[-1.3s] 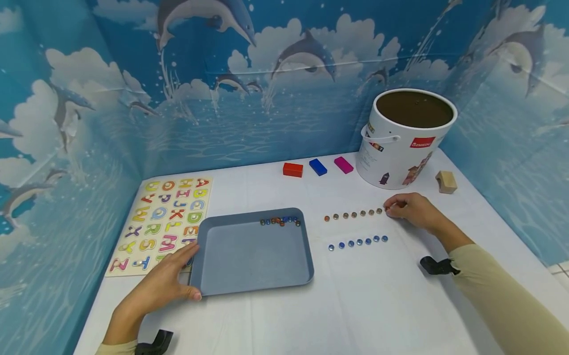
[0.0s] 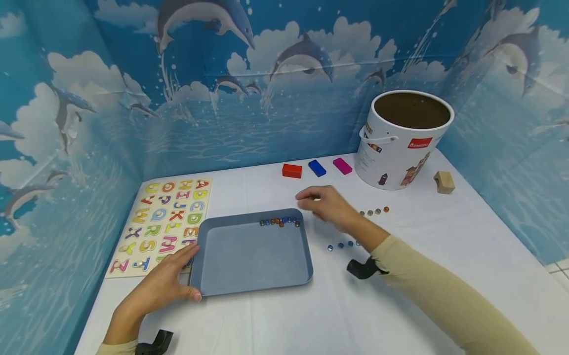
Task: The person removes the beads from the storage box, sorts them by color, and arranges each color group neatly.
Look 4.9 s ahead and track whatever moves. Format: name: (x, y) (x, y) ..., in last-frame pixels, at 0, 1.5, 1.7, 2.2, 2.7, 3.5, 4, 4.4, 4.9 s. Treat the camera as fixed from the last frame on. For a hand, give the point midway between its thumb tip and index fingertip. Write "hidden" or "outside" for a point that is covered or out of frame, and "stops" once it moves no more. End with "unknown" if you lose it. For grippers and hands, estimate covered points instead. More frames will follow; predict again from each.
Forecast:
amber glass bead: (261, 223) (324, 219) (378, 211) (395, 209) stops
right hand: (307, 199) (340, 206) (391, 200) (403, 205) (402, 207) (384, 187) (276, 216) (273, 221) (272, 226)

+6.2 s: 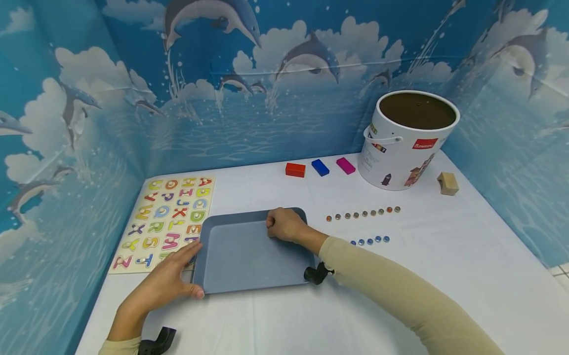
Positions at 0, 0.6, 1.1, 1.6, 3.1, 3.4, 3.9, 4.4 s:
blue glass bead: hidden (291, 225) (397, 230) (394, 236) stops
right hand: (276, 231) (303, 220) (405, 230) (401, 237) (275, 226) (282, 224) (280, 229) (280, 218)

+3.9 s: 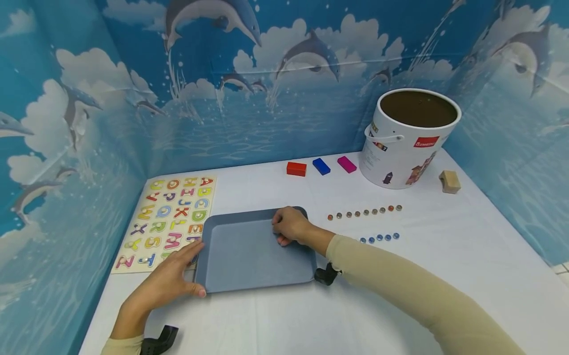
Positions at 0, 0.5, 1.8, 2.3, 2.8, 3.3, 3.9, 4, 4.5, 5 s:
orange glass bead: (278, 219) (278, 219) (278, 219) (278, 219) (282, 220) hidden hidden hidden (368, 202) (417, 204)
right hand: (281, 228) (281, 217) (413, 207) (394, 188) (292, 217) (287, 222) (285, 225) (286, 220) (378, 198) (422, 200)

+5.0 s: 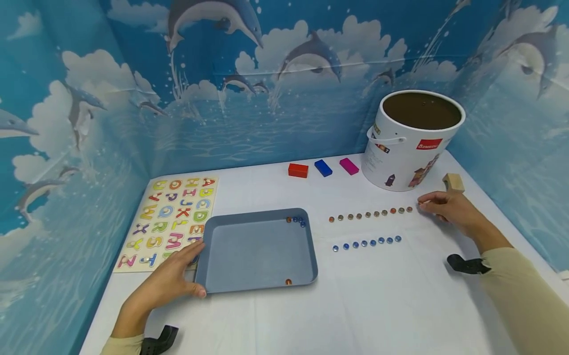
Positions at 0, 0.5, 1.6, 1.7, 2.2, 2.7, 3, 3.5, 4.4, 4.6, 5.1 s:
orange glass bead: (289, 282) (289, 282) (289, 282) (288, 282) (286, 275) (334, 249) (407, 214) (426, 207) stops
right hand: (425, 202) (423, 208) (297, 280) (299, 283) (295, 279) (348, 249) (414, 206) (431, 207) (414, 187) (352, 188) (291, 222)

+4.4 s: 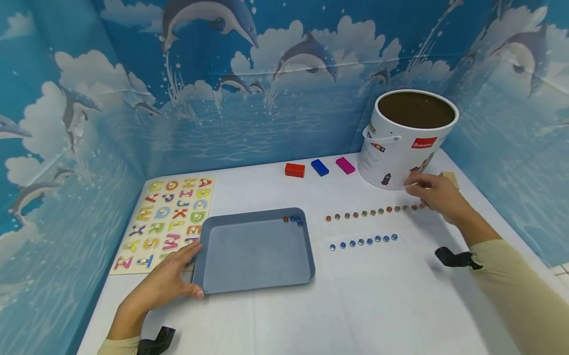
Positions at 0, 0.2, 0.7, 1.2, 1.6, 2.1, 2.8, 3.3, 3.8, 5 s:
amber glass bead: (285, 219) (285, 219) (277, 219) (269, 220) (253, 222) (221, 226) (248, 230) (275, 234) (433, 202) (429, 204)
right hand: (409, 185) (348, 187) (289, 221) (276, 228) (263, 230) (233, 236) (217, 250) (287, 233) (439, 200) unknown

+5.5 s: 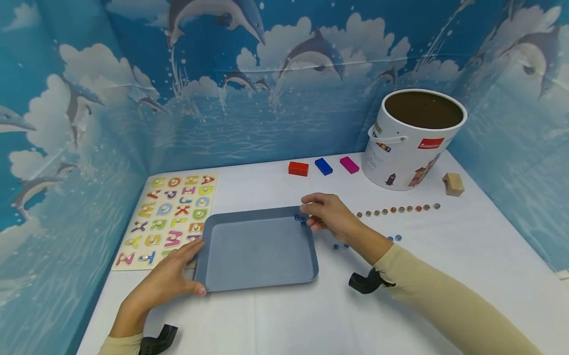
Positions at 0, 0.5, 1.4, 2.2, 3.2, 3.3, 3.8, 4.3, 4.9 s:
left hand: (216, 265) (215, 264) (299, 217) (313, 221) (312, 227) (312, 226) (310, 225) (318, 221) (291, 218)
right hand: (314, 202) (320, 220) (319, 258) stops

